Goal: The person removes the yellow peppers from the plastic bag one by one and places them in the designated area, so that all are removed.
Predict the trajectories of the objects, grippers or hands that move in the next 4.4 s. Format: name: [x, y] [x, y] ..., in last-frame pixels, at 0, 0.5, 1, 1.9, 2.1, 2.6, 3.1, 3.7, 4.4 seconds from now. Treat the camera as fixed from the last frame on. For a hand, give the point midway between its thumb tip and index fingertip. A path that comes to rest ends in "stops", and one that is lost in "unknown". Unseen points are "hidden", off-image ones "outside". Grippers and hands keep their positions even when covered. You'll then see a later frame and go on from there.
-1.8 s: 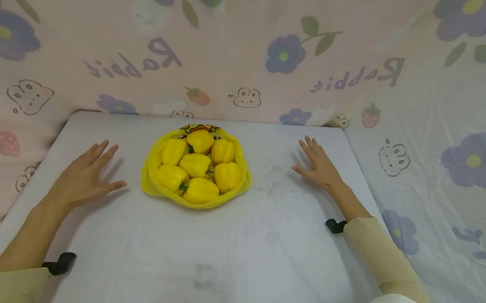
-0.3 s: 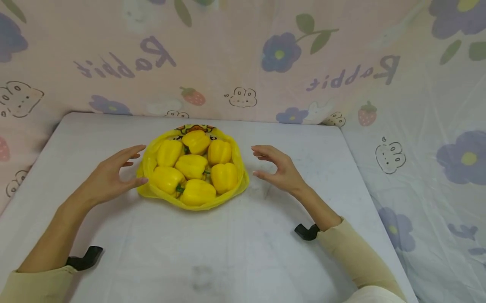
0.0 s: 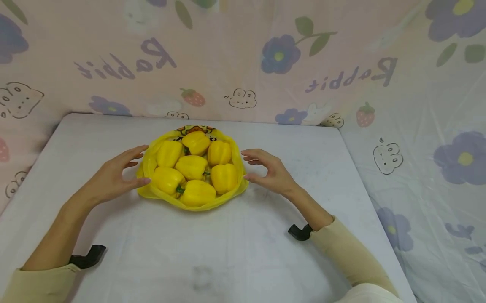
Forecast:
yellow bell pepper: [224, 178] [224, 178] [223, 177] [223, 176] [225, 172] [234, 161] [243, 150] [253, 141] [262, 131]
right hand: [245, 166] [233, 173] [227, 176] [225, 176] [226, 173] [235, 160] [245, 149] [257, 139] [265, 129]

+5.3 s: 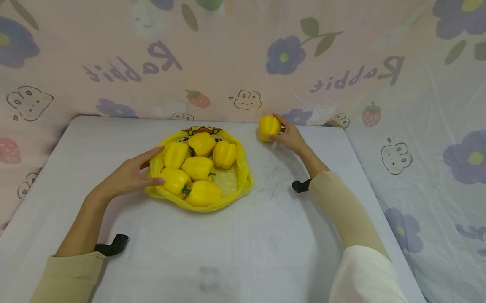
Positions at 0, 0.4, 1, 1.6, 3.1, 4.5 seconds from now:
right hand: [272, 125] [273, 126] [271, 126] [274, 120] [240, 146] [225, 154]

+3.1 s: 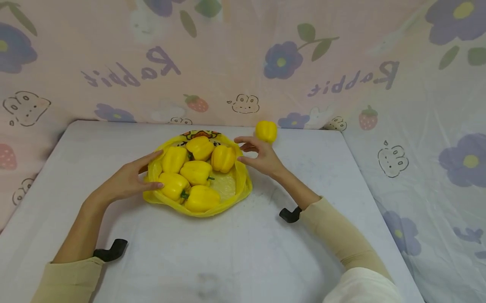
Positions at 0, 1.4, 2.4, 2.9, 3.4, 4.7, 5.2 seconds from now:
yellow bell pepper: [223, 158] [222, 158] [234, 146] [245, 138] [260, 128] [285, 120] [290, 125]
right hand: [239, 150] [223, 157] [234, 144] [244, 137] [260, 127] [287, 118] [292, 122]

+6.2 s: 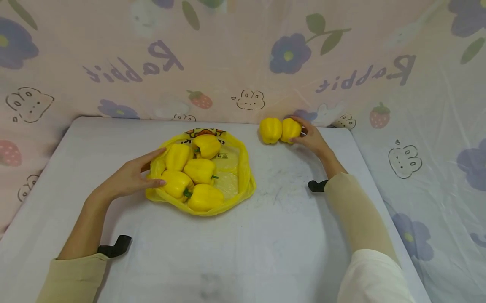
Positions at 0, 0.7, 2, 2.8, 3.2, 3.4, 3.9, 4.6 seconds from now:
right hand: [294, 128] [295, 121] [256, 120] [221, 136] [214, 140] [211, 140] [205, 141] [205, 141]

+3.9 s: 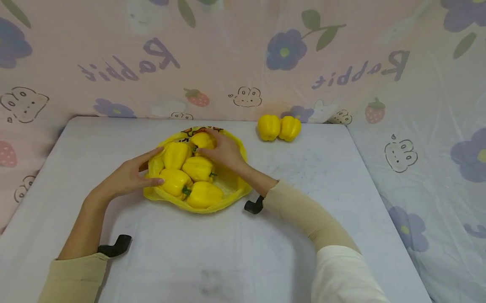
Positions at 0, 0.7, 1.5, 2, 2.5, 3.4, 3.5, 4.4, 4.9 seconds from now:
yellow bell pepper: [203, 142] [203, 143] [213, 132] [225, 123] [243, 118] [272, 114] [275, 113] [303, 117] [313, 120]
right hand: [202, 139] [202, 139] [212, 128] [225, 120] [245, 114] [278, 111] [281, 111] [308, 114] [319, 117]

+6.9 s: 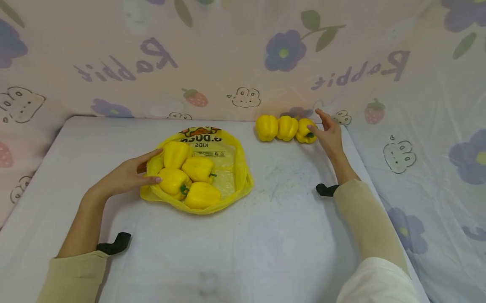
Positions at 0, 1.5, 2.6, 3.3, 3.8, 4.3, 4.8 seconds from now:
yellow bell pepper: [197, 168] [197, 168] [197, 168] [198, 168] [199, 168] [211, 154] [228, 146]
right hand: [315, 117] [253, 134] [205, 160] [196, 167] [197, 168] [208, 151] [228, 143]

